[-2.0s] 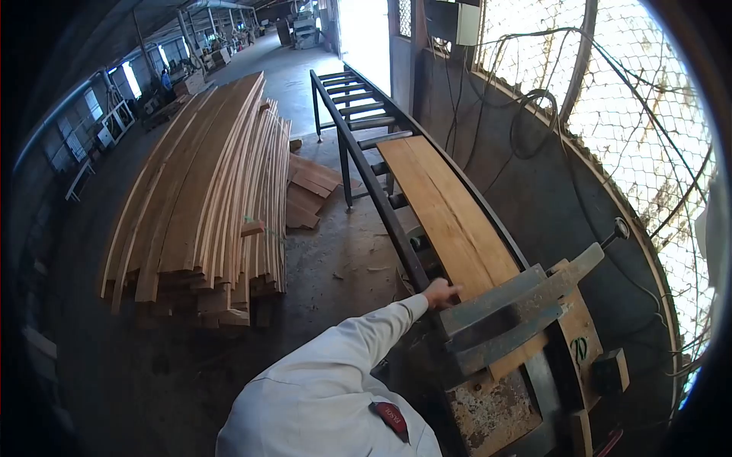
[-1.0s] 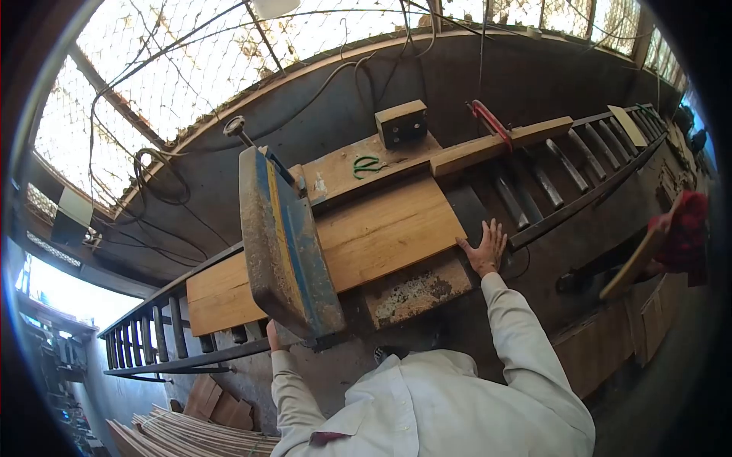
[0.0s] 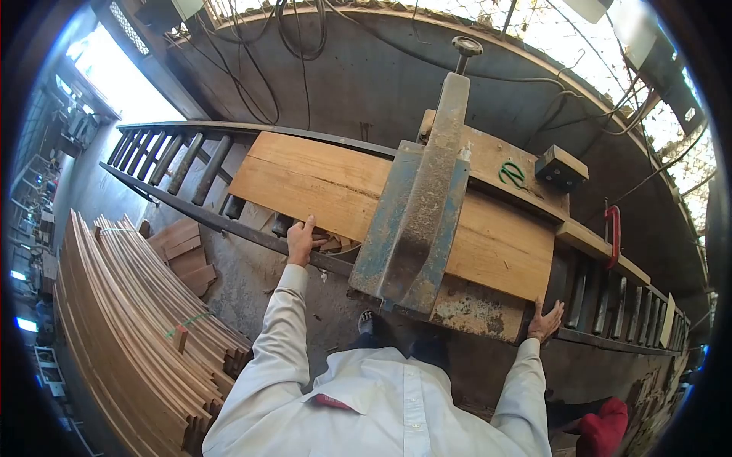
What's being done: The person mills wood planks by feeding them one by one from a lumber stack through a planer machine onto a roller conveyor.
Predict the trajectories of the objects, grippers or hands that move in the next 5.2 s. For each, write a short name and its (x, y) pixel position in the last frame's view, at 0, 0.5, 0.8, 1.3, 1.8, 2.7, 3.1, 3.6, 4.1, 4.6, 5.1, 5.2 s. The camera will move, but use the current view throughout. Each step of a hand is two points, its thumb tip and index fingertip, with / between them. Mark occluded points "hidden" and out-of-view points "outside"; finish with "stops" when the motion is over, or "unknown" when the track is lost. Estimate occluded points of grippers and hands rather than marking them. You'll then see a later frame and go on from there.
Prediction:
long wooden plank: (343, 194) (346, 195) (348, 192) (339, 193) (339, 194) (323, 186) (315, 184) (325, 188) (411, 231) (448, 240) (490, 257) (494, 255)
short cut wooden board: hidden hidden hidden hidden hidden (505, 286) (591, 314) (610, 318) stops
left hand: (312, 216)/(316, 224) (313, 216)/(316, 226) (313, 216)/(316, 225) (312, 217)/(315, 229) (310, 218)/(311, 229) (309, 215)/(312, 219) (312, 216)/(313, 220) (307, 216)/(307, 212) (306, 233)/(307, 236) (312, 217)/(309, 211) (344, 263)/(348, 248) (347, 264)/(350, 249)
right hand: (539, 299)/(560, 300) (539, 300)/(560, 301) (538, 299)/(561, 301) (539, 299)/(561, 301) (521, 311)/(520, 301) (515, 329)/(513, 324) (601, 342)/(599, 339) (542, 316)/(558, 315) (542, 316)/(559, 316) (487, 307)/(512, 300) (538, 313)/(557, 314) (541, 311)/(560, 312)

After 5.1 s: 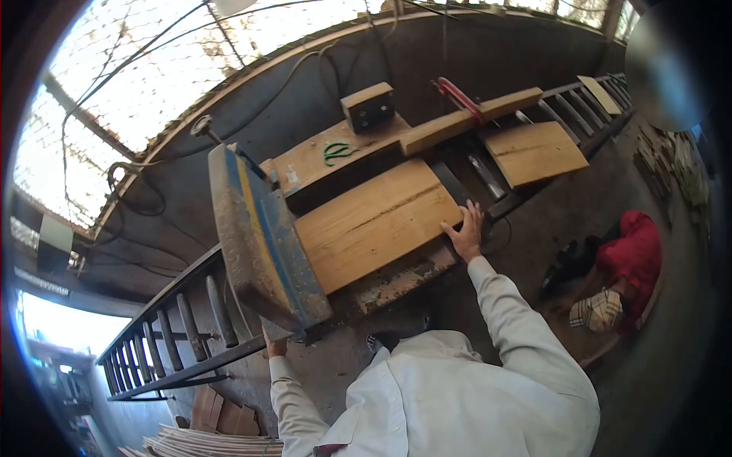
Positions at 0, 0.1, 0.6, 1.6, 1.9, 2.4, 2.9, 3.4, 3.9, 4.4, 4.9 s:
long wooden plank: (360, 228) (363, 224) (362, 228) (368, 225) (372, 221) (375, 221) (375, 218) (375, 222) (346, 235) (382, 232) (496, 170)
left hand: (282, 327)/(275, 315) (285, 326)/(277, 315) (288, 323)/(281, 313) (341, 388)/(338, 387) (324, 376)/(327, 375) (334, 382)/(335, 386) (316, 375)/(319, 375) (351, 390)/(353, 395) (354, 398)/(358, 399) (331, 381)/(332, 379) (367, 384)/(362, 389)
right hand: (443, 224)/(462, 206) (445, 220)/(465, 202) (445, 216)/(465, 199) (441, 214)/(457, 202) (442, 213)/(461, 202) (442, 213)/(462, 200) (446, 210)/(462, 199) (434, 232)/(433, 235) (390, 250)/(391, 237) (425, 244)/(424, 239) (536, 178)/(540, 173)

